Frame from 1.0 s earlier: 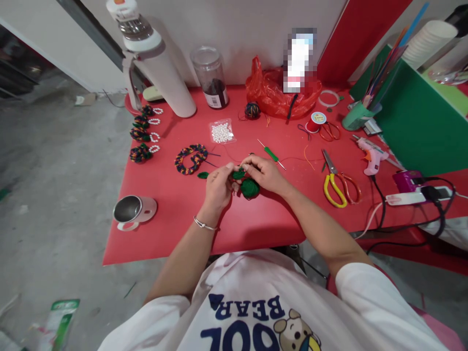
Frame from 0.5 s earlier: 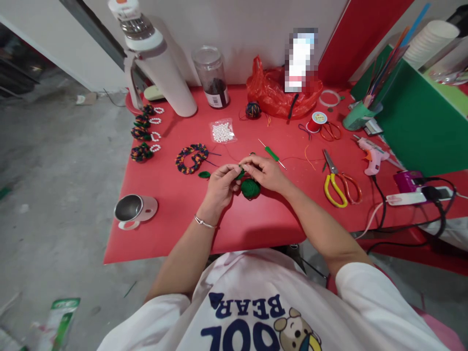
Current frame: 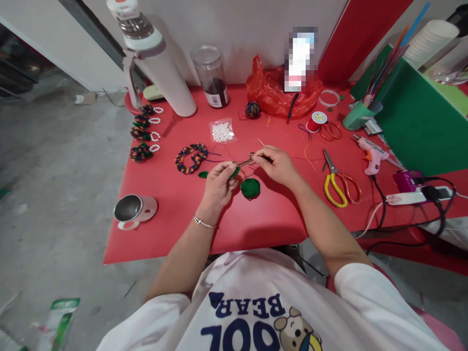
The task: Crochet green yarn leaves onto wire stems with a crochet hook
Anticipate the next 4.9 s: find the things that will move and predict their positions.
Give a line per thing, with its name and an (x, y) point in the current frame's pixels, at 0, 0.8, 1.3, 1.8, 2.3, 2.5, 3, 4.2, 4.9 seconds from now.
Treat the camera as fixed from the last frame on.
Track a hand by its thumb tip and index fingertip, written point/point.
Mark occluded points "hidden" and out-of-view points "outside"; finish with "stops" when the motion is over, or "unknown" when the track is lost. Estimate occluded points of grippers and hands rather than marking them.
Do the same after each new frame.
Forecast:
left hand: (239, 166)/(233, 168) (241, 169)/(237, 164) (243, 170)/(240, 164) (246, 173)/(242, 165) (244, 172)/(241, 164) (245, 172)/(241, 163) (244, 167)/(241, 168) (246, 171)/(240, 167) (243, 172)/(244, 169)
right hand: (253, 157)/(254, 163) (257, 160)/(252, 160) (252, 167)/(244, 161) (247, 168)/(242, 163) (253, 165)/(246, 158) (250, 167)/(244, 159) (248, 171)/(242, 160) (250, 164)/(245, 158) (249, 168)/(239, 158)

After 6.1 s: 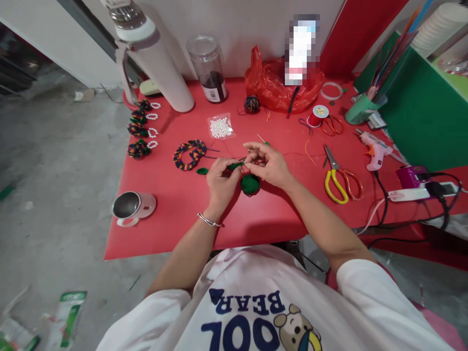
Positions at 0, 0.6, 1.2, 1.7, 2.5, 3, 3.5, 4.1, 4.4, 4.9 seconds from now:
right hand: (246, 165)/(241, 147) (245, 164)/(239, 151) (247, 162)/(243, 147) (245, 165)/(243, 168) (248, 163)/(245, 165) (246, 158)/(246, 163) (245, 160)/(246, 165) (244, 161)/(244, 163) (248, 157)/(245, 153) (247, 166)/(243, 166)

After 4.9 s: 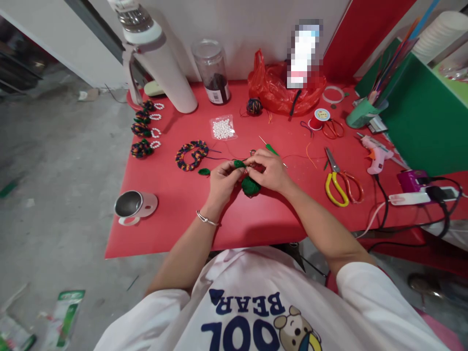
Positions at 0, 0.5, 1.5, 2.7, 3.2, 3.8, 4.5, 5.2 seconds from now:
left hand: (245, 169)/(242, 169) (247, 170)/(245, 171) (245, 170)/(242, 171) (244, 166)/(239, 167) (247, 167)/(237, 158) (242, 165)/(239, 167) stops
right hand: (249, 167)/(245, 167) (243, 167)/(243, 165) (250, 161)/(245, 156) (244, 163)/(242, 160) (245, 163)/(244, 155) (245, 164)/(246, 155) (269, 143)/(267, 142) (274, 149)/(271, 147)

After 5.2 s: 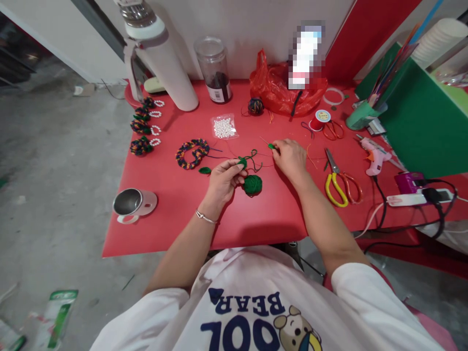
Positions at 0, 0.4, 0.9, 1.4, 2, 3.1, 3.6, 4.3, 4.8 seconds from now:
green crocheted leaf: (243, 163) (243, 162) (238, 160) (241, 163) (242, 164) (239, 161) (239, 163) (238, 164) (228, 159)
green-handled crochet hook: (273, 147) (274, 149) (276, 155) (271, 158) (269, 159) (263, 156) (262, 157) (261, 159) (265, 152)
left hand: (245, 165)/(240, 164) (245, 164)/(240, 163) (238, 162)/(234, 160) (241, 162)/(239, 160) (239, 163)/(241, 162) (239, 159)/(237, 160) (239, 160)/(236, 162) (238, 162)/(234, 166) (231, 155)/(224, 160)
right hand: (275, 149)/(272, 147) (277, 152)/(274, 151) (261, 155)/(262, 161) (256, 158)/(253, 158) (255, 160)/(252, 161) (255, 158)/(255, 155) (255, 160)/(255, 156) (252, 163)/(252, 158) (259, 156)/(257, 150)

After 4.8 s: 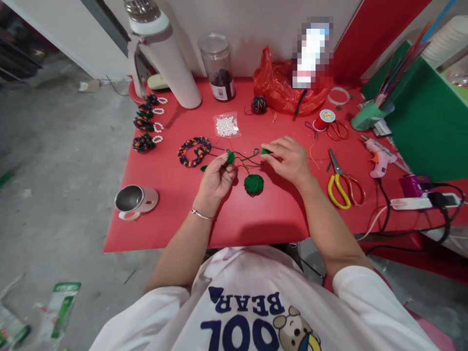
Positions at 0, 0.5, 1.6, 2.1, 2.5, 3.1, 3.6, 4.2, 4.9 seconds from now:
green crocheted leaf: (230, 158) (239, 160) (238, 162) (239, 163) (239, 159) (234, 160) (235, 160) (235, 161) (233, 164)
green-handled crochet hook: (268, 152) (290, 154) (274, 158) (270, 158) (268, 157) (262, 163) (259, 174) (257, 177) (259, 171)
left hand: (233, 154)/(227, 159) (240, 157)/(234, 164) (238, 158)/(234, 164) (240, 160)/(236, 163) (235, 159)/(232, 158) (234, 156)/(232, 155) (231, 153)/(232, 154) (233, 154)/(234, 154) (233, 154)/(234, 159)
right hand: (261, 155)/(259, 149) (294, 136)/(263, 153) (259, 158)/(254, 158) (267, 147)/(256, 160) (268, 138)/(255, 156) (252, 162)/(243, 158) (246, 174)/(236, 166) (244, 175)/(235, 168) (247, 167)/(239, 165)

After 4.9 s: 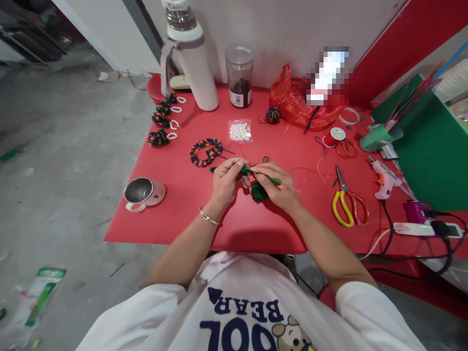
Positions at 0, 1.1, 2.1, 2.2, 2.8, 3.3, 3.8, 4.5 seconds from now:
green crocheted leaf: (244, 170) (247, 167) (254, 170) (255, 170) (257, 168) (250, 163) (258, 171) (251, 165)
green-handled crochet hook: (270, 179) (278, 168) (276, 178) (276, 179) (278, 178) (283, 174) (281, 172) (297, 172)
left hand: (246, 160)/(246, 165) (251, 167)/(243, 165) (260, 173)/(254, 167) (261, 174)/(255, 168) (259, 172)/(252, 169) (253, 165)/(246, 164) (261, 175)/(258, 167) (256, 167)/(250, 165)
right hand: (259, 174)/(251, 171) (270, 161)/(264, 162) (259, 171)/(257, 168) (260, 170)/(258, 171) (264, 168)/(263, 173) (258, 172)/(260, 162) (266, 166)/(261, 165) (308, 163)/(280, 160)

